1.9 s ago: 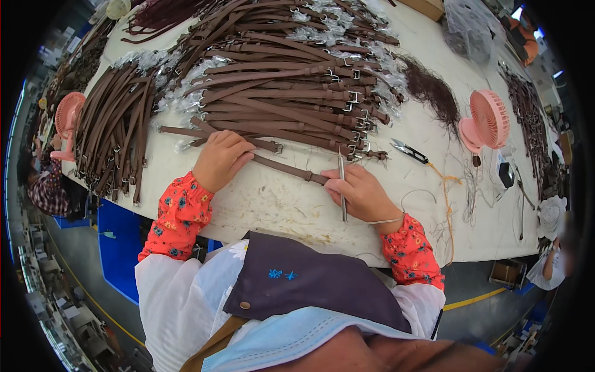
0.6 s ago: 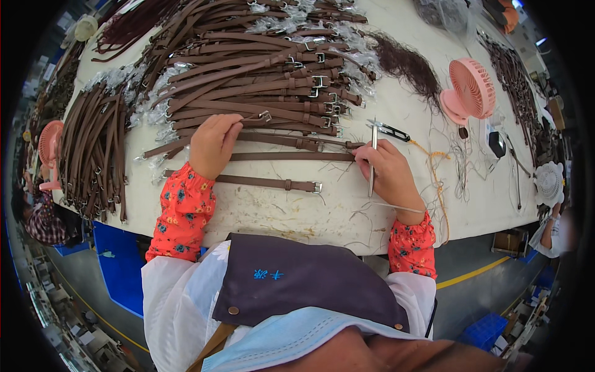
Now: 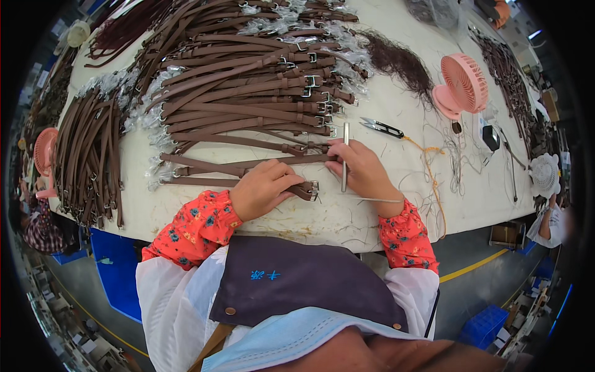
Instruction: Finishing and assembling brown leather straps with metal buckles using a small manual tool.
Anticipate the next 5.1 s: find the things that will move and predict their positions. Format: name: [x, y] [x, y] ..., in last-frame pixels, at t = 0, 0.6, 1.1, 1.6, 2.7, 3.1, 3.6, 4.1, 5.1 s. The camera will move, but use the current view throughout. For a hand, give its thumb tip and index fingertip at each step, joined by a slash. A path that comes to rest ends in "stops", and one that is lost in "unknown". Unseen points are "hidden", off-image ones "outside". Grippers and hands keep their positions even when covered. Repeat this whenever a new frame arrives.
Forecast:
slim metal hand tool with cord: [345, 158] [349, 163] [335, 179] [330, 184] [337, 184] [358, 168] [351, 162] [347, 165] [345, 166]
brown leather strap with buckle: [228, 183] [220, 161] [237, 160] stops
brown leather strap with buckle: [237, 171] [221, 144] [230, 171] [241, 171] [235, 191] [234, 177] stops
brown leather strap with buckle: [253, 164] [208, 150] [234, 144] stops
left hand: [289, 197]/[302, 181] [278, 154]/[294, 135] [287, 183]/[297, 169] [260, 168]/[250, 165] [285, 212]/[292, 194] [290, 172]/[297, 163] [297, 183]/[294, 176] [294, 174]/[292, 168] [294, 175]/[291, 169]
right hand: [331, 164]/[333, 153] [330, 163]/[331, 152] [313, 184]/[317, 172] [313, 185]/[322, 183] [315, 193]/[316, 177] [339, 163]/[326, 153] [331, 164]/[319, 173] [324, 168]/[315, 175] [321, 170]/[312, 177]

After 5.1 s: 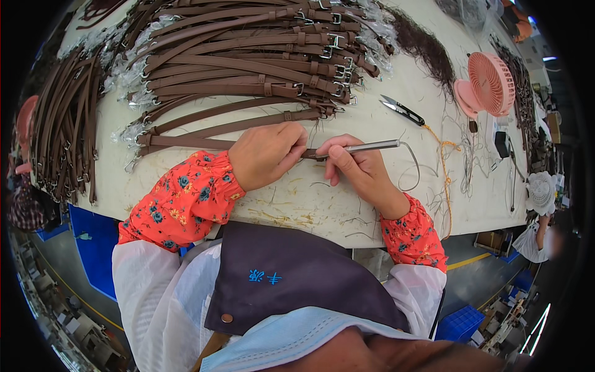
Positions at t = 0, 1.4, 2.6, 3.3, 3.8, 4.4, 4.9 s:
brown leather strap with buckle: [231, 145] [234, 143] [232, 133] [233, 140] stops
right hand: [334, 148]/[320, 155] [338, 144]/[322, 149] [348, 140]/[329, 131] [349, 139]/[326, 142] [335, 146]/[319, 156] [334, 146]/[317, 156] [337, 144]/[319, 150]

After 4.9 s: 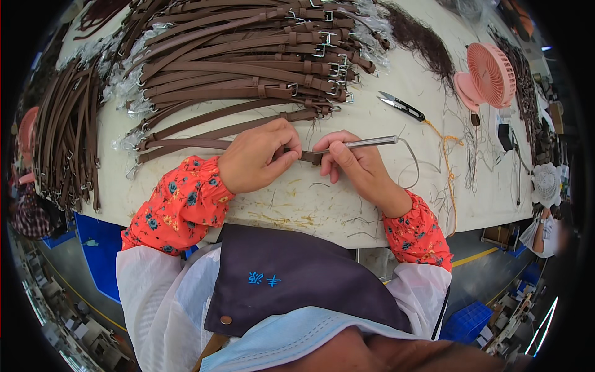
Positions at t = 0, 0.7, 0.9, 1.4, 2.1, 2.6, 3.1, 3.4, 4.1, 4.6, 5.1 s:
slim metal hand tool with cord: [359, 143] [369, 142] [378, 141] [353, 160] [370, 144] [358, 147] [357, 147] [363, 143] [360, 145] [370, 142] [369, 141]
brown leather strap with buckle: [231, 129] [231, 129] [231, 129] [227, 158] [224, 156] [221, 156] [222, 156] [220, 157] [220, 156] [220, 155] [226, 143]
brown leather strap with buckle: [227, 144] [223, 159] [231, 172] stops
left hand: [294, 157]/[292, 152] [288, 166]/[295, 158] [281, 144]/[292, 126] [286, 168]/[291, 149] [288, 164]/[293, 158] [294, 155]/[295, 149] [294, 154]/[295, 147] [288, 152]/[295, 136] [291, 147]/[292, 143] [289, 156]/[290, 148] [287, 160]/[294, 149]
right hand: [335, 143]/[317, 150] [344, 139]/[325, 141] [353, 135]/[332, 132] [329, 150]/[319, 142] [342, 143]/[324, 146] [331, 150]/[318, 157] [329, 151]/[316, 158] [336, 145]/[320, 150] [332, 147]/[317, 152] [346, 138]/[326, 139] [345, 141]/[325, 144]

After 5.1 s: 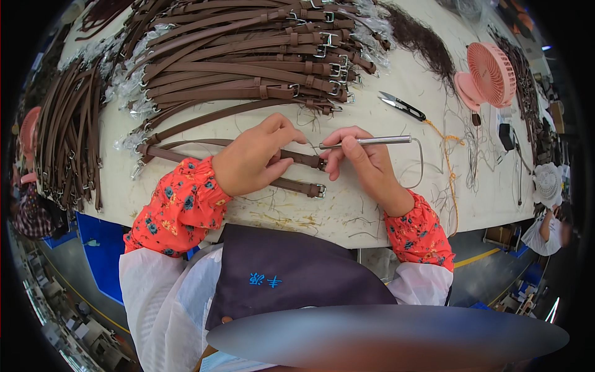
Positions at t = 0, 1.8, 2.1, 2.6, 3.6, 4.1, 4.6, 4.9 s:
slim metal hand tool with cord: [370, 141] [357, 147] [363, 146] [382, 145] [368, 141] [358, 146] [356, 148] [363, 143]
brown leather strap with buckle: [228, 143] [229, 141] [226, 141] [291, 185] stops
brown leather strap with buckle: [231, 110] [231, 110] [231, 110] [222, 117] [227, 154] stops
left hand: [289, 160]/[296, 149] [293, 156]/[292, 151] [289, 154]/[290, 147] [268, 128]/[276, 102] [294, 166]/[298, 159] [295, 159]/[296, 155] [295, 159]/[296, 153] [293, 152]/[295, 139]
right hand: [346, 141]/[326, 144] [332, 149]/[315, 153] [337, 145]/[319, 148] [360, 137]/[338, 129] [343, 141]/[326, 155] [333, 149]/[320, 161] [331, 149]/[318, 161] [335, 145]/[321, 156]

